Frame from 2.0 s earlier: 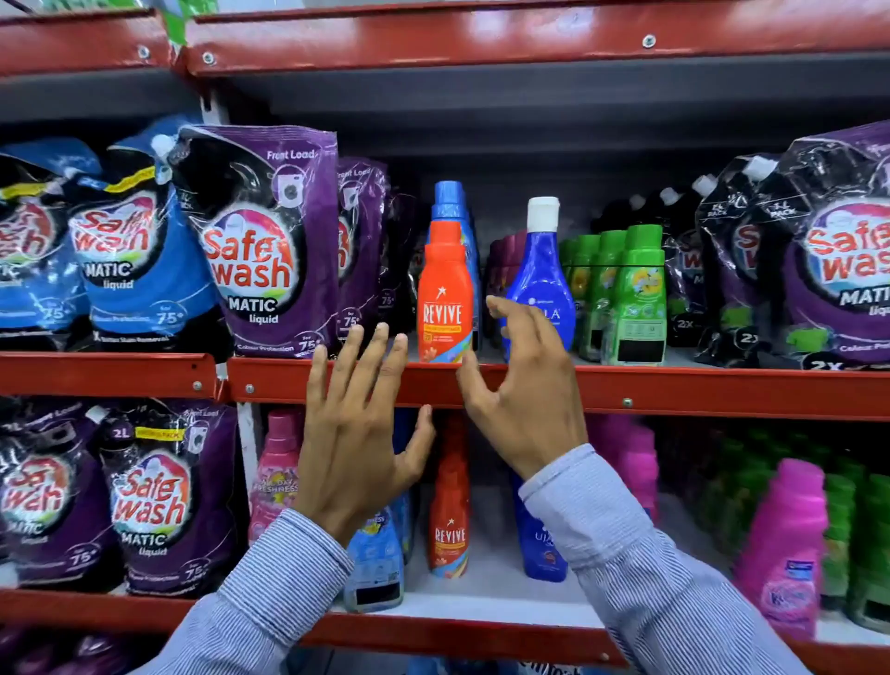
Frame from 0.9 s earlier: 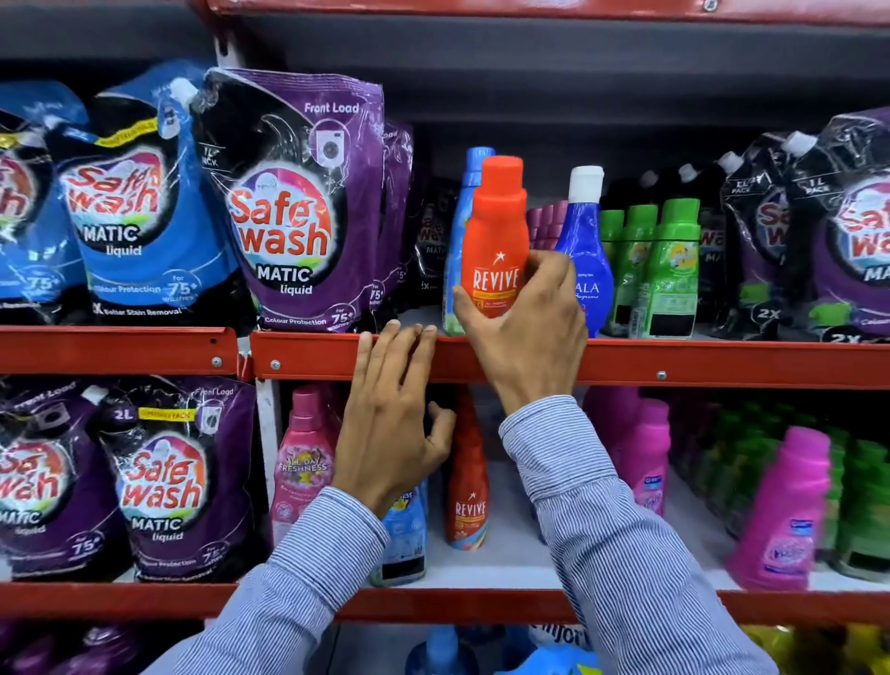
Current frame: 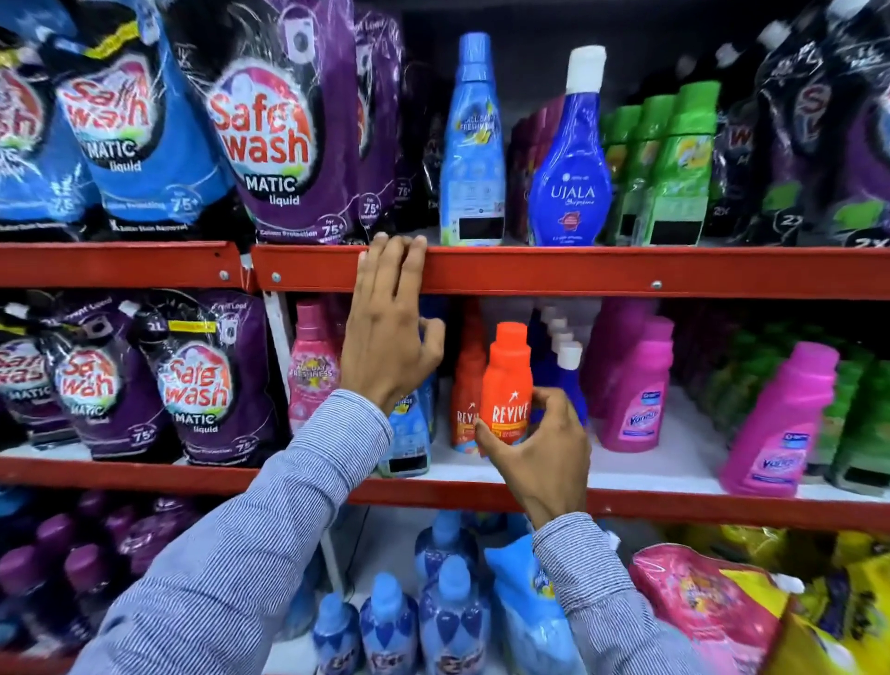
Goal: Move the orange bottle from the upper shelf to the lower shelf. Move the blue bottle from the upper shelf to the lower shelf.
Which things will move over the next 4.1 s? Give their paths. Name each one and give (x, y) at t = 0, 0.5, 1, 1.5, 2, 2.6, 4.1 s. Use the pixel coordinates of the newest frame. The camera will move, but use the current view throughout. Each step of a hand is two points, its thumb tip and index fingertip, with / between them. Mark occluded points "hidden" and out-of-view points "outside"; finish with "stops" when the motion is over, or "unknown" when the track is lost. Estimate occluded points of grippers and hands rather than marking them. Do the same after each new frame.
orange Revive bottle: (508, 390) (468, 424) (470, 427) (477, 430) stops
dark blue Ujala bottle: (573, 164) (573, 164) (573, 164) (573, 164) (575, 162) (646, 124) (568, 425)
left hand: (423, 319)/(412, 239) (412, 317)/(411, 239) (414, 313)/(412, 237) (481, 309)/(461, 231) (518, 304)/(507, 233) (511, 312)/(509, 236) (511, 311)/(508, 235)
right hand: (481, 420)/(527, 396) (447, 447)/(494, 433) (445, 447)/(500, 430) (566, 294)/(595, 273) (536, 204)/(624, 165) (589, 169)/(691, 129) (534, 452)/(590, 424)

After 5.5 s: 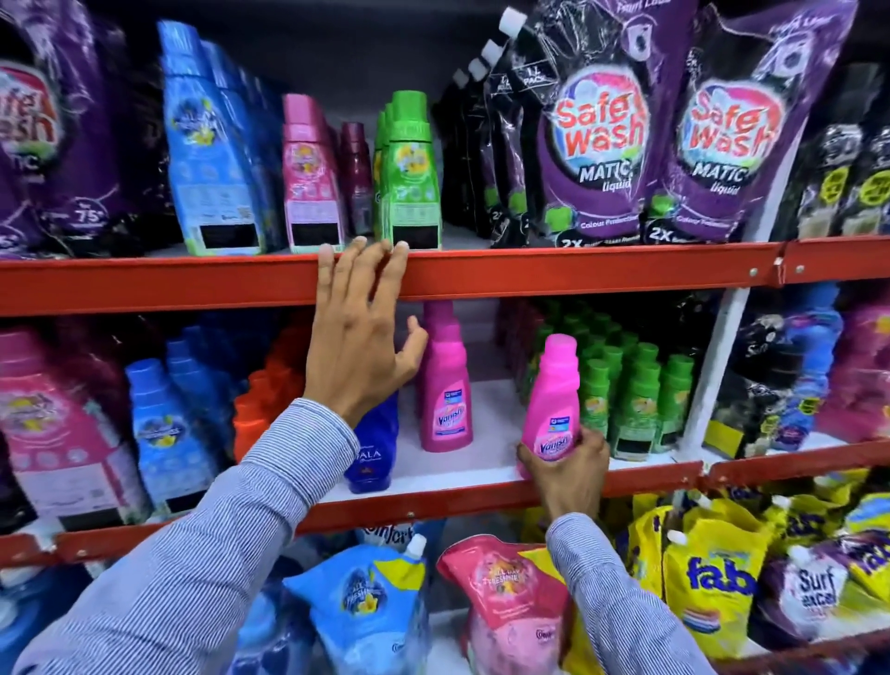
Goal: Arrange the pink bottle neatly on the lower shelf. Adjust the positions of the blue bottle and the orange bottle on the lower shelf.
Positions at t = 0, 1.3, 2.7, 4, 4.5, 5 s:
pink Vanish bottle: (552, 409) (448, 410) stops
left hand: (411, 318)/(396, 243) (353, 321)/(343, 245) (444, 479)/(430, 432) (353, 495)/(334, 452) (347, 494)/(335, 449) (252, 511)/(255, 482)
right hand: (518, 449)/(572, 431) (421, 456)/(478, 431) (490, 466)/(479, 435) (399, 487)/(395, 446) (399, 482)/(395, 441) (343, 505)/(330, 469)

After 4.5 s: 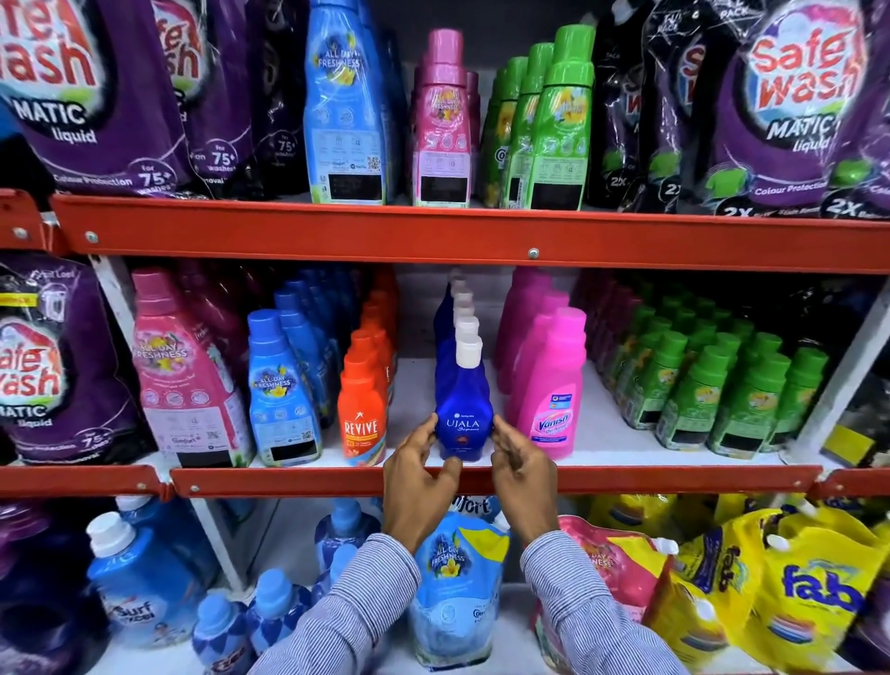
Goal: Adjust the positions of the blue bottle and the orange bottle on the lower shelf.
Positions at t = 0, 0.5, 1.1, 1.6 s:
left hand: (452, 461)/(433, 415) (364, 467)/(366, 440) (355, 455)/(335, 414) (355, 457)/(333, 417)
right hand: (497, 454)/(493, 413) (444, 471)/(433, 434) (388, 462)/(381, 420) (389, 459)/(381, 420)

